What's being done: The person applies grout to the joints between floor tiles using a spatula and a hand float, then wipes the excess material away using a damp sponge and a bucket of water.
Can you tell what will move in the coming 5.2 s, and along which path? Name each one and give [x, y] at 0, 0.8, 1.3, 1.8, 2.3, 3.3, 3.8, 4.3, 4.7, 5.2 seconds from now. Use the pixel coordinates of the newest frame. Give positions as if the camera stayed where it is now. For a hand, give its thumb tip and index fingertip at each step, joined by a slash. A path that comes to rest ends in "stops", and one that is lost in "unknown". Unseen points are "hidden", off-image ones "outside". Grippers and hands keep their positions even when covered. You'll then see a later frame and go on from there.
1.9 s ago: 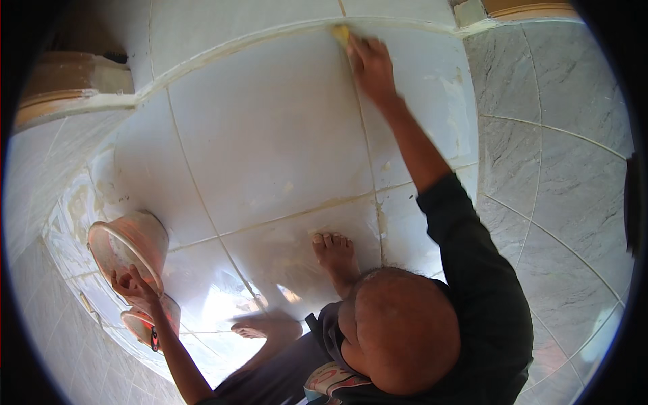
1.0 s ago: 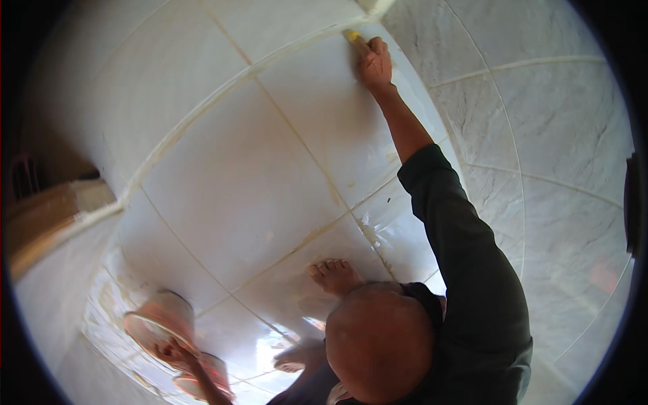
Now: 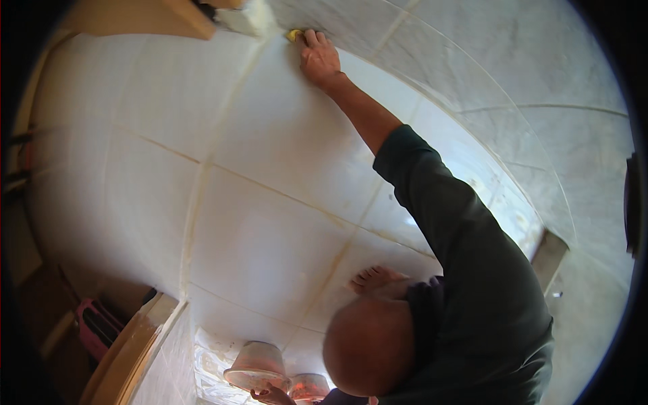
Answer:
yellow sponge: [295, 35] [376, 129] [366, 97] [360, 119] [275, 90] [306, 282] [298, 318] [338, 242] [288, 383] [270, 365]
left hand: [268, 380]/[250, 387] [268, 395]/[249, 397] outside outside [293, 402]/[302, 393] [297, 392]/[300, 376] outside/[368, 401] outside/[412, 402] outside/[406, 398] [418, 373]/[418, 361]
right hand: [315, 54]/[309, 39] [387, 159]/[382, 141] [378, 123]/[373, 115] [376, 144]/[371, 138] [297, 104]/[286, 100] [320, 272]/[310, 276] [316, 305]/[304, 313] [352, 243]/[341, 246] [285, 373]/[284, 379] [252, 332]/[251, 333]

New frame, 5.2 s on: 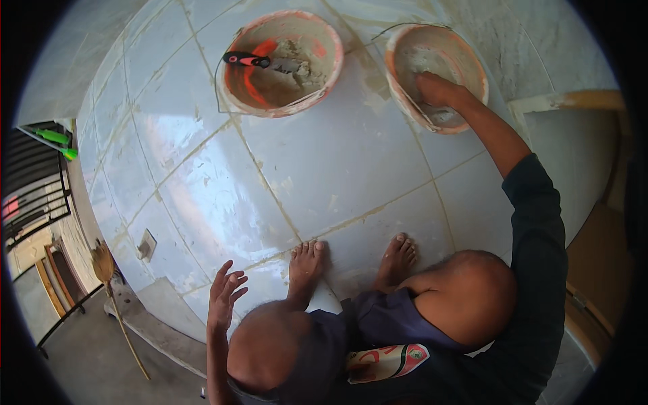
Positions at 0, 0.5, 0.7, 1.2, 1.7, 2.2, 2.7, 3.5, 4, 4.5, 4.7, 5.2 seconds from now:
yellow sponge: [418, 96] [417, 83] [416, 79] [411, 69] [406, 70] [414, 51] [441, 96] [474, 180] [500, 123] [510, 138] [513, 169] [518, 191]
left hand: [234, 274]/[231, 261] [246, 232]/[238, 217] [238, 210]/[225, 192] [241, 204]/[226, 187] [235, 200]/[222, 186] [243, 203]/[230, 190] [255, 212]/[241, 196] [254, 211]/[242, 197] [295, 250]/[282, 240] [302, 249]/[289, 246] [271, 231]/[260, 222] [264, 196]/[257, 171]
right hand: [426, 95]/[416, 84] [431, 95]/[428, 88] [424, 89]/[420, 64] [414, 86]/[420, 66] [414, 74]/[419, 73] [405, 62]/[430, 70] [459, 66]/[468, 69] [476, 183]/[480, 174] [489, 133]/[498, 127] [505, 150]/[510, 142] [507, 178]/[511, 171] [510, 203]/[521, 194]

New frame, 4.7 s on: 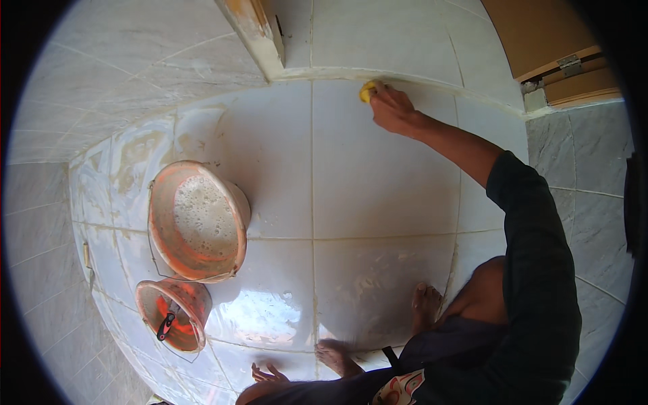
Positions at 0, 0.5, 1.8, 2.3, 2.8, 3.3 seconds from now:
yellow sponge: [369, 91] [401, 91] [468, 114] [457, 166] [458, 234] [455, 150]
left hand: [306, 350]/[297, 351] [273, 346]/[253, 342] [329, 257]/[310, 226] [293, 304]/[269, 280] [263, 357]/[238, 344] [254, 381]/[232, 372]
right hand: [375, 106]/[371, 95] [411, 108]/[407, 88] [475, 131]/[473, 112] [473, 178]/[461, 159] [476, 224]/[457, 215] [465, 163]/[459, 150]

